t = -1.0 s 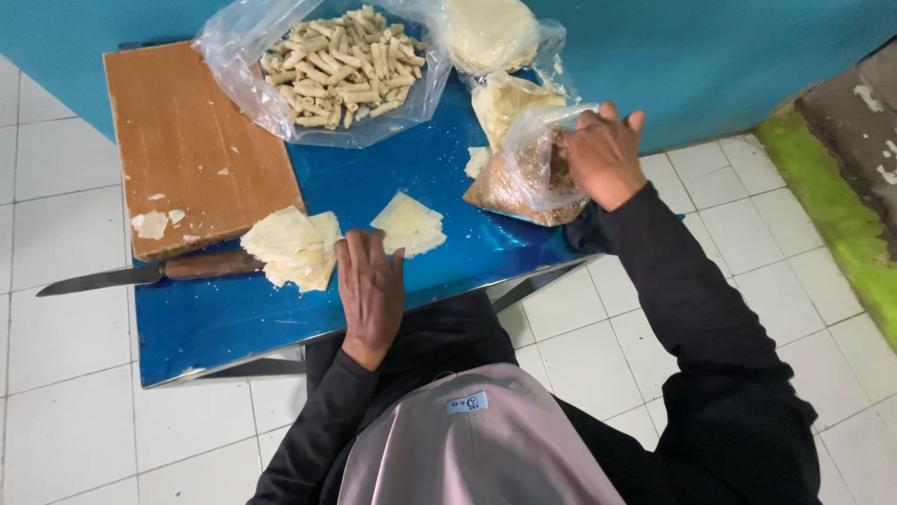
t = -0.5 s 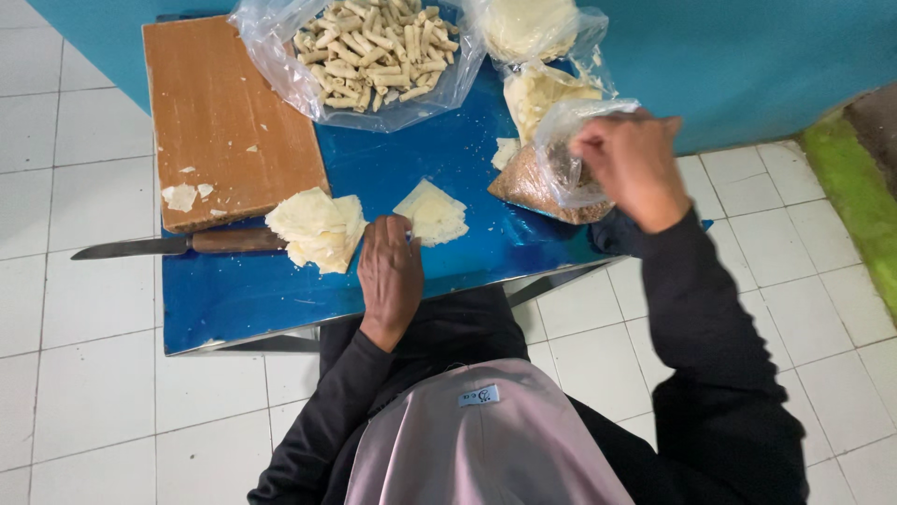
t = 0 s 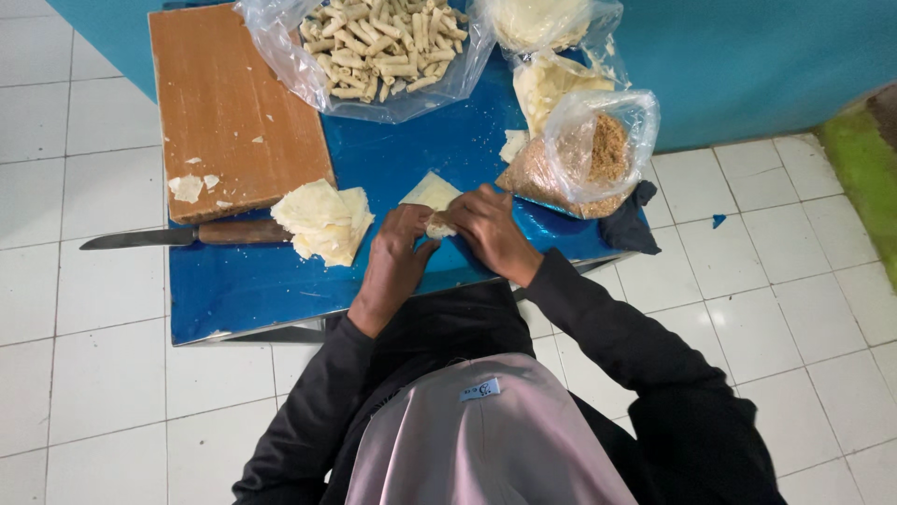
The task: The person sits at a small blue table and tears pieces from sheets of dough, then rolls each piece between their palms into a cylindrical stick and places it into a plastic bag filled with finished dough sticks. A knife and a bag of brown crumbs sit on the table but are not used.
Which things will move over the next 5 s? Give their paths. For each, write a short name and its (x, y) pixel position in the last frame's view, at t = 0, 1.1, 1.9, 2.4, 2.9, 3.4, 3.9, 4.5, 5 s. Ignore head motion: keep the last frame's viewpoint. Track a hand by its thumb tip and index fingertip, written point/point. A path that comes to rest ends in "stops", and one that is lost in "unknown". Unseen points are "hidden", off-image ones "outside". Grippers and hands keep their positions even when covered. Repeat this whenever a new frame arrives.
thin pale dough wrapper: (435, 203) (441, 201) (435, 198) (437, 199) (435, 202) (437, 199) (433, 199) (438, 191) (448, 181)
left hand: (434, 243)/(426, 218) (423, 225)/(433, 211) (430, 236)/(438, 215) (432, 207)/(432, 206) (433, 209)/(429, 209) (432, 206)/(428, 204) (427, 234)/(427, 215) (418, 249)/(430, 224) (420, 252)/(432, 223)
right hand: (455, 226)/(438, 217) (500, 253)/(470, 238) (452, 220)/(456, 213) (443, 220)/(444, 212) (443, 217)/(445, 209) (443, 208)/(444, 201) (452, 214)/(440, 194) (455, 202)/(435, 188) (466, 188)/(449, 166)

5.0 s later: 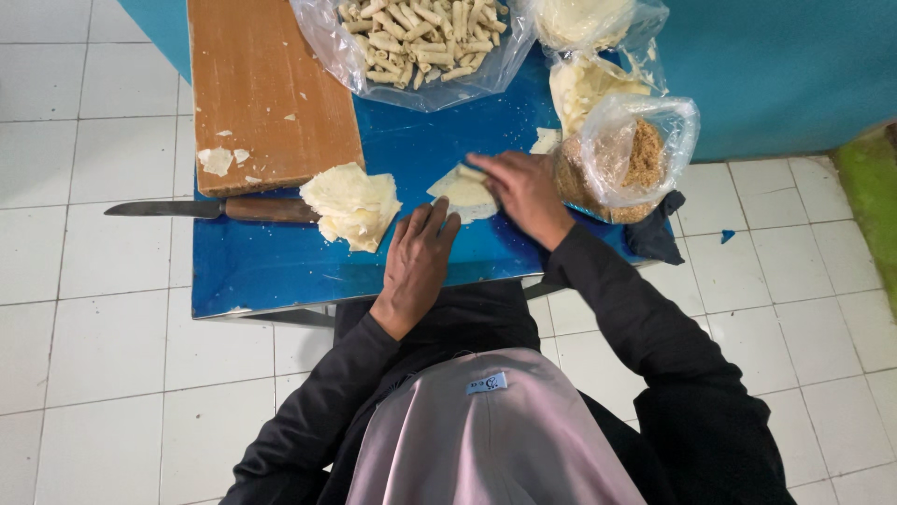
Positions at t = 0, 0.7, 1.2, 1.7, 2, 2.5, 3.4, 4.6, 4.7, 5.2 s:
thin pale dough wrapper: (471, 174) (510, 162) hidden hidden hidden hidden hidden hidden hidden hidden
left hand: (438, 243)/(453, 215) (438, 213)/(423, 202) (423, 205)/(428, 198) (421, 206)/(422, 200) (431, 196)/(428, 200) (453, 197)/(447, 185) (449, 203)/(456, 187) (455, 194)/(457, 191) stops
right hand: (488, 182)/(473, 158) (507, 125)/(497, 120) outside (628, 155)/(628, 152) (626, 148)/(621, 153) (460, 199)/(462, 194) (521, 231)/(487, 227) (474, 198)/(478, 191) (472, 199)/(471, 193) (469, 193)/(469, 188)

